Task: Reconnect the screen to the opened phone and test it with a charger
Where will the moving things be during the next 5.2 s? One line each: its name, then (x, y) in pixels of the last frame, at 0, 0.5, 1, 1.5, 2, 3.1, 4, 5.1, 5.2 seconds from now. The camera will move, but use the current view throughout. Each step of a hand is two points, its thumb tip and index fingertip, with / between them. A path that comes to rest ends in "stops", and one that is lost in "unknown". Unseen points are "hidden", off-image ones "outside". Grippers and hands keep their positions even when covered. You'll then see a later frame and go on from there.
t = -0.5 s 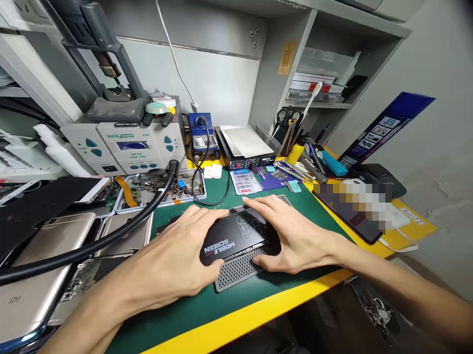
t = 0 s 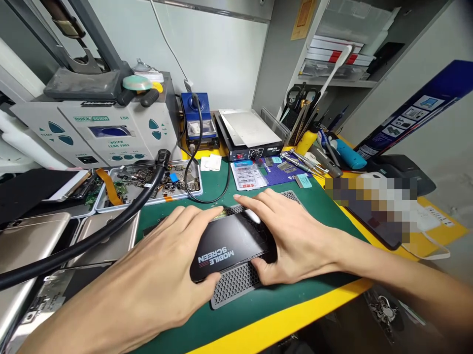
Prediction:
left hand: (207, 264)/(224, 216) (205, 265)/(217, 212) (202, 262)/(221, 207) (214, 259)/(226, 204) (216, 264)/(225, 206) (211, 267)/(226, 205) (216, 260)/(227, 205) (214, 257)/(226, 202) (215, 256)/(227, 202)
right hand: (259, 258)/(237, 200) (258, 258)/(242, 195) (260, 254)/(247, 194) (258, 253)/(249, 196) stops

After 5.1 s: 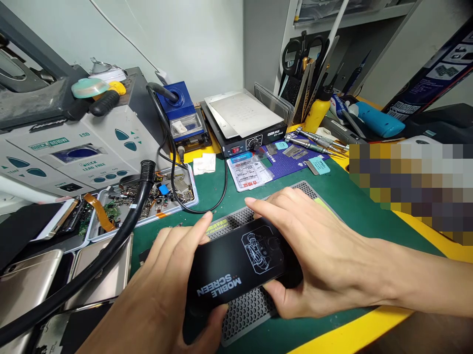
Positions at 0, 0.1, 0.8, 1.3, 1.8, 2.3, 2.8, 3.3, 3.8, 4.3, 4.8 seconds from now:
left hand: (216, 283)/(218, 219) (217, 282)/(219, 218) (218, 282)/(215, 220) (216, 283)/(215, 222) (214, 284)/(215, 220) (214, 280)/(214, 217) (207, 286)/(211, 219) (210, 284)/(216, 220) (204, 295)/(210, 220) (209, 298)/(213, 222) (204, 295)/(211, 224)

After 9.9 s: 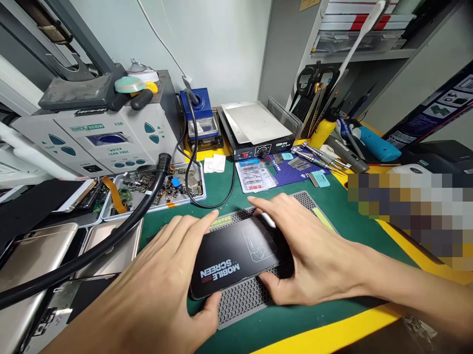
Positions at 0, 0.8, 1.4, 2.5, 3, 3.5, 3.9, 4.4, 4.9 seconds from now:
left hand: (201, 277)/(218, 217) (198, 279)/(218, 217) (198, 278)/(219, 217) (199, 276)/(218, 219) (201, 272)/(221, 218) (205, 279)/(218, 214) (203, 278)/(216, 213) (207, 281)/(214, 217) (212, 292)/(219, 219)
right hand: (268, 274)/(252, 205) (267, 268)/(249, 203) (268, 268)/(248, 203) (267, 273)/(255, 207) (268, 269)/(256, 203) (267, 270)/(252, 201) (266, 272)/(251, 200) (275, 280)/(251, 206) (296, 275)/(259, 209)

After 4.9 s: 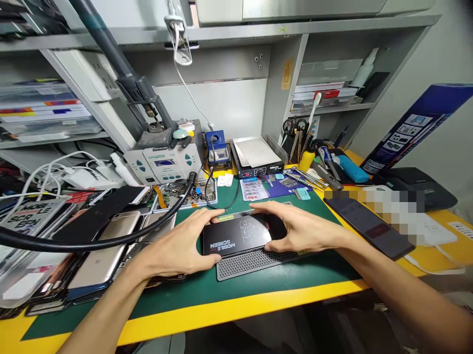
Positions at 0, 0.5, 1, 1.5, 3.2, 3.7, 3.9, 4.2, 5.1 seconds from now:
old phone screen with black and silver backing: (148, 261) (148, 261) (160, 264) (135, 242) (135, 220) stops
left hand: (217, 254)/(224, 212) (200, 247)/(208, 207) (157, 287)/(182, 241) (148, 269)/(173, 225) (155, 219)/(162, 203) unknown

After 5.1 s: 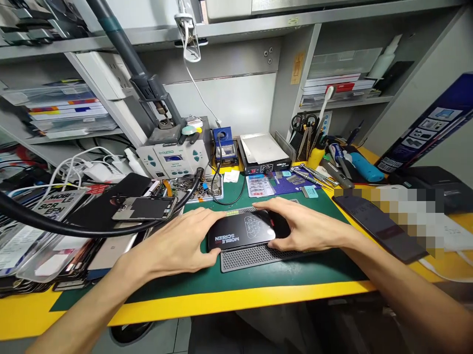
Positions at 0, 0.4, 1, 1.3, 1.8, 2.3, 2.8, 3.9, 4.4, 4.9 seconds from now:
black replacement screen with MOBILE SCREEN print: (245, 230) (244, 228) (240, 224) (237, 220) (238, 218) (241, 214) (238, 218) (236, 218) (239, 218) (241, 220)
left hand: (218, 247)/(236, 215) (215, 245)/(227, 212) (220, 237)/(223, 209) (219, 235)/(224, 210) (221, 228)/(226, 214) (219, 220)/(227, 212) (218, 221)/(226, 214) (218, 221)/(226, 212) (218, 224)/(225, 211) (218, 228)/(222, 209)
right hand: (274, 243)/(254, 206) (273, 240)/(255, 204) (269, 232)/(254, 204) (267, 226)/(251, 203) (265, 220)/(250, 201) (271, 222)/(255, 199) (277, 244)/(265, 229) (261, 233)/(262, 233) (269, 252)/(276, 223) (269, 246)/(279, 226)

